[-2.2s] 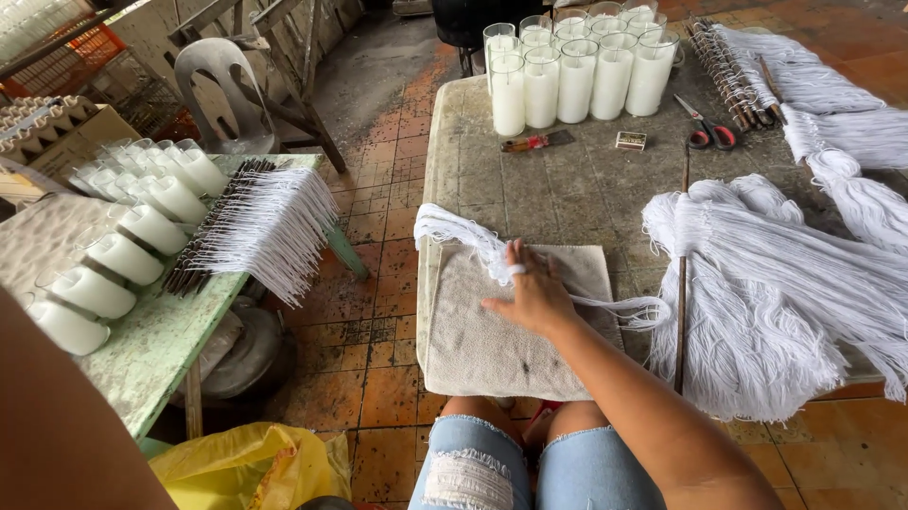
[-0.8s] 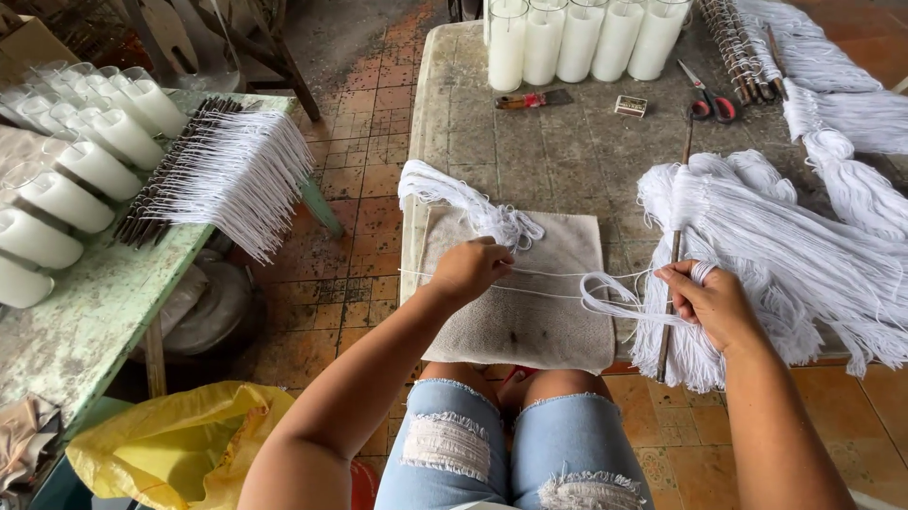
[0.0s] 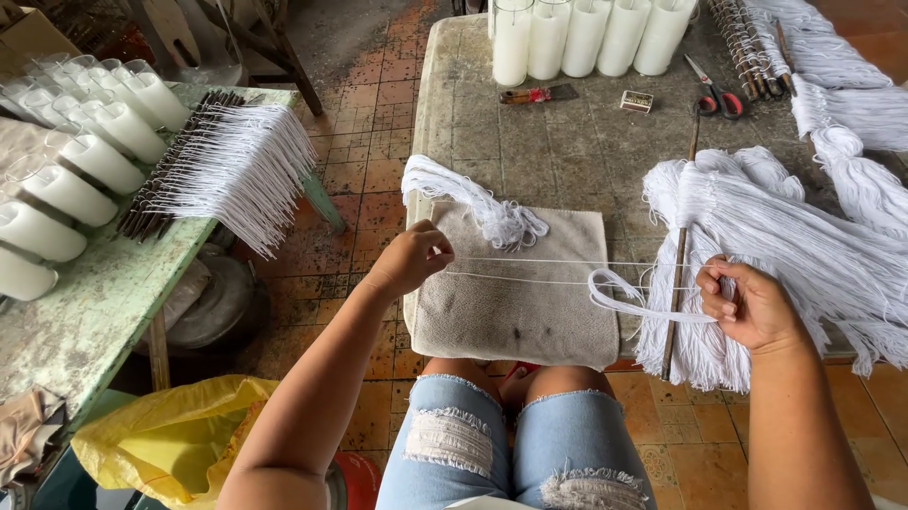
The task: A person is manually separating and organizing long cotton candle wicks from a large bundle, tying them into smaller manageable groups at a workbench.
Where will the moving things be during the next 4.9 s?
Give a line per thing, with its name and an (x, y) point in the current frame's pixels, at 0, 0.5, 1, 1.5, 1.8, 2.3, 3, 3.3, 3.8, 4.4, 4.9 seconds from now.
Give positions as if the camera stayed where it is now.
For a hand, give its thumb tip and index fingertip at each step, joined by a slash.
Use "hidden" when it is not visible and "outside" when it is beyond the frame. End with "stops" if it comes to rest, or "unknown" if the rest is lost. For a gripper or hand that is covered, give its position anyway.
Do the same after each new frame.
small bundle of loose white wicks: (471, 198) (471, 198) (471, 198) (471, 198) (471, 198) (471, 198) (471, 198) (471, 198) (471, 198) (439, 180) (462, 190)
thin looped bunch of knotted white wicks: (645, 312) (644, 313) (691, 284) (606, 273) (570, 304) (596, 276) (605, 270) (579, 290) (609, 270) (595, 261) (588, 261)
left hand: (452, 257)/(449, 256) (452, 273)/(449, 268) (431, 253)/(428, 247) (556, 282)/(553, 274) (560, 291)/(557, 284) (541, 267)/(540, 259) (549, 271)/(546, 268) (549, 269)/(547, 265) (557, 299)/(556, 303) (498, 203)/(484, 210) (314, 164)/(299, 171)
right hand: (717, 269)/(722, 275) (709, 268)/(716, 272) (722, 244)/(729, 249) (557, 269)/(555, 266) (557, 271)/(544, 278) (555, 271)/(554, 272) (564, 265)/(563, 268) (580, 270)/(575, 290) (636, 244)/(631, 185) (498, 227)/(522, 179) (465, 257)/(500, 207)

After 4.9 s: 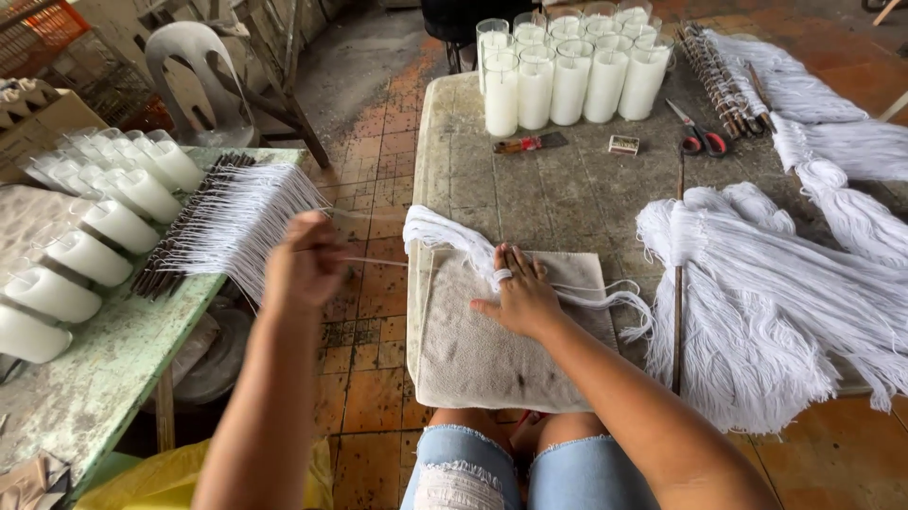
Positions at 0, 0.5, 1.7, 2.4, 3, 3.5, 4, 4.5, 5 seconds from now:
thin looped bunch of knotted white wicks: (589, 300) (593, 299) (593, 313) (660, 358) (659, 360) (717, 330) (604, 329) (604, 336) (597, 326)
right hand: (467, 302)/(500, 251) (479, 286)/(512, 233) (558, 322)/(551, 316) (716, 301)/(720, 306) (713, 305)/(716, 311) (762, 291)/(778, 289) (555, 325)/(551, 322) (540, 335)/(538, 338) (555, 325)/(553, 327)

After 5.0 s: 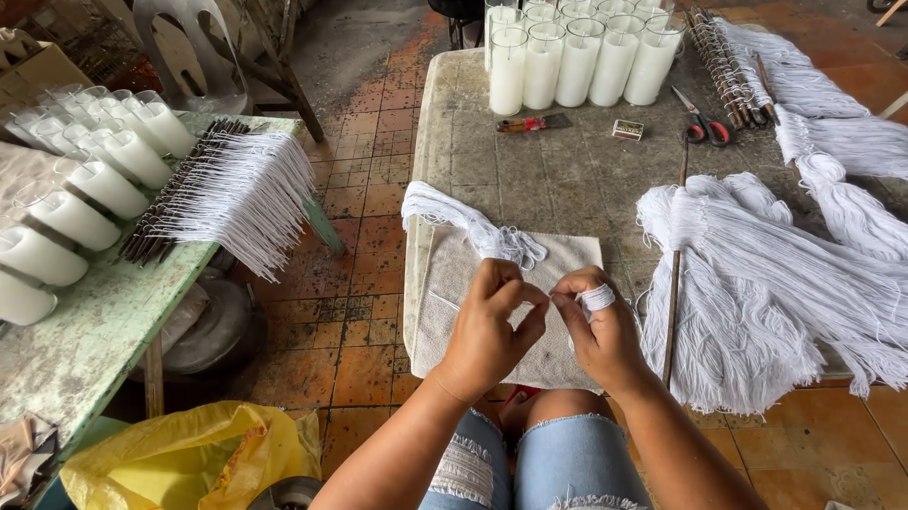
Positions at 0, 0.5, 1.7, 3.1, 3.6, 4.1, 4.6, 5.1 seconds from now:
thin looped bunch of knotted white wicks: (597, 297) (602, 296) (705, 272) (503, 290) (563, 346) (577, 349) (581, 338) (631, 343)
left hand: (542, 302)/(539, 299) (545, 300)/(539, 298) (483, 261)/(481, 266) (493, 219)/(492, 225) (412, 236)/(408, 244) (372, 232)/(374, 239) (577, 307)/(575, 298) (440, 294)/(436, 303)
right hand: (556, 296)/(553, 298) (564, 289)/(562, 298) (809, 209)/(776, 239) (481, 316)/(469, 277) (553, 306)/(549, 309) (560, 308)/(557, 305) (577, 293)/(564, 281) (694, 261)/(690, 270)

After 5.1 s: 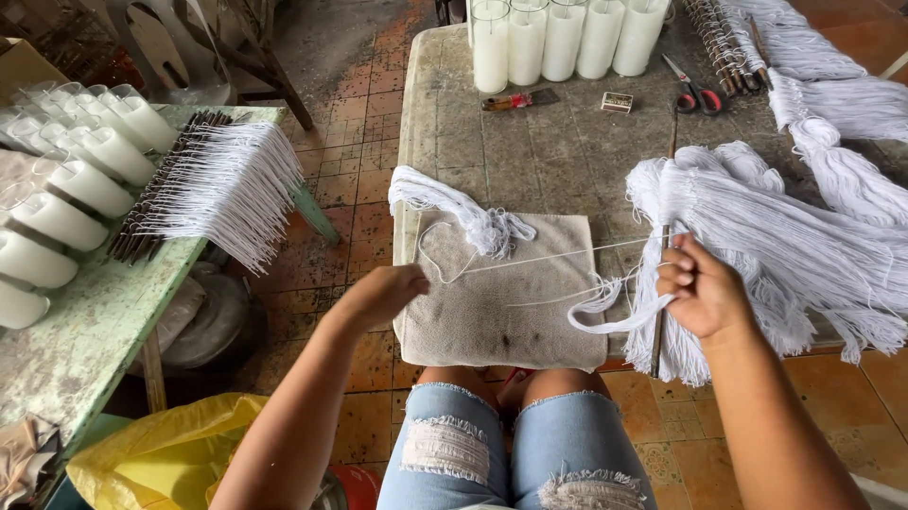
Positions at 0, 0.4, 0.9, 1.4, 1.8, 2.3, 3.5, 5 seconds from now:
thin looped bunch of knotted white wicks: (624, 322) (630, 328) (634, 324) (630, 329) (632, 327) (662, 322) (532, 366) (568, 336)
left hand: (428, 281)/(425, 290) (475, 285)/(473, 281) (510, 312)/(504, 312) (471, 294)/(469, 293) (483, 277)/(476, 278) (372, 262)/(367, 255) (542, 338)/(542, 329) (543, 309)/(541, 306)
right hand: (687, 236)/(682, 245) (704, 246)/(703, 249) (724, 251)/(725, 253) (712, 250)/(713, 253) (711, 251)/(710, 254) (690, 256)/(696, 259) (531, 307)/(519, 307) (590, 304)/(578, 326)

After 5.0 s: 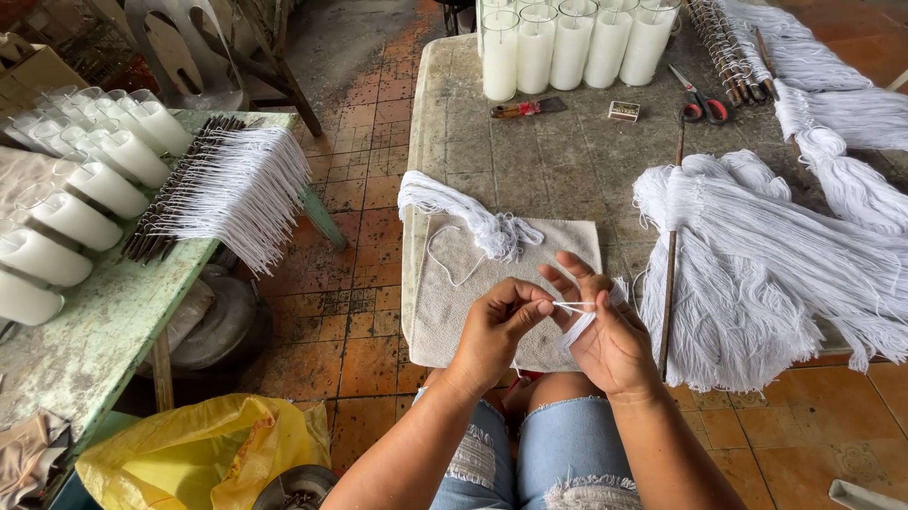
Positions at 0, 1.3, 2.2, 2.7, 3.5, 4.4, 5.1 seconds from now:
thin looped bunch of knotted white wicks: (579, 327) (594, 286) (569, 277) (531, 292) (642, 299) (644, 300) (577, 303)
left hand: (554, 301)/(552, 299) (463, 278)/(464, 275) (391, 313)/(402, 316) (446, 326)/(450, 314) (448, 269)/(444, 267) (457, 300)/(453, 294) (551, 301)/(555, 278)
right hand: (601, 296)/(589, 317) (487, 279)/(504, 204) (481, 294)/(469, 249) (520, 343)/(518, 343) (685, 268)/(687, 274) (718, 258)/(713, 271) (538, 298)/(533, 296)

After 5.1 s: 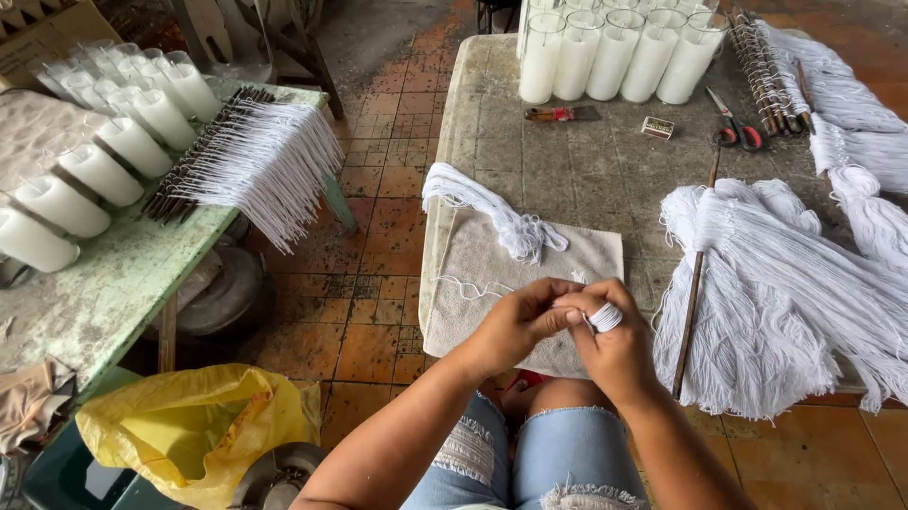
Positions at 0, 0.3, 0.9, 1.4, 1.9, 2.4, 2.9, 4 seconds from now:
small bundle of loose white wicks: (491, 205) (491, 205) (491, 205) (491, 205) (491, 205) (491, 205) (468, 190) (502, 234)
thin looped bunch of knotted white wicks: (606, 317) (627, 312) (620, 310) (628, 309) (603, 320) (646, 293) (648, 304) (621, 304)
left hand: (583, 312)/(587, 291) (568, 311)/(563, 307) (561, 294)/(562, 287) (569, 304)/(566, 299) (570, 296)/(569, 292) (565, 321)/(566, 324) (517, 224)/(509, 224) unknown
right hand: (567, 308)/(562, 305) (580, 302)/(575, 303) (577, 304)/(575, 304) (585, 300)/(582, 301) (602, 315)/(592, 326) (757, 234)/(692, 206) (529, 256)/(546, 218) (518, 277)/(543, 219)

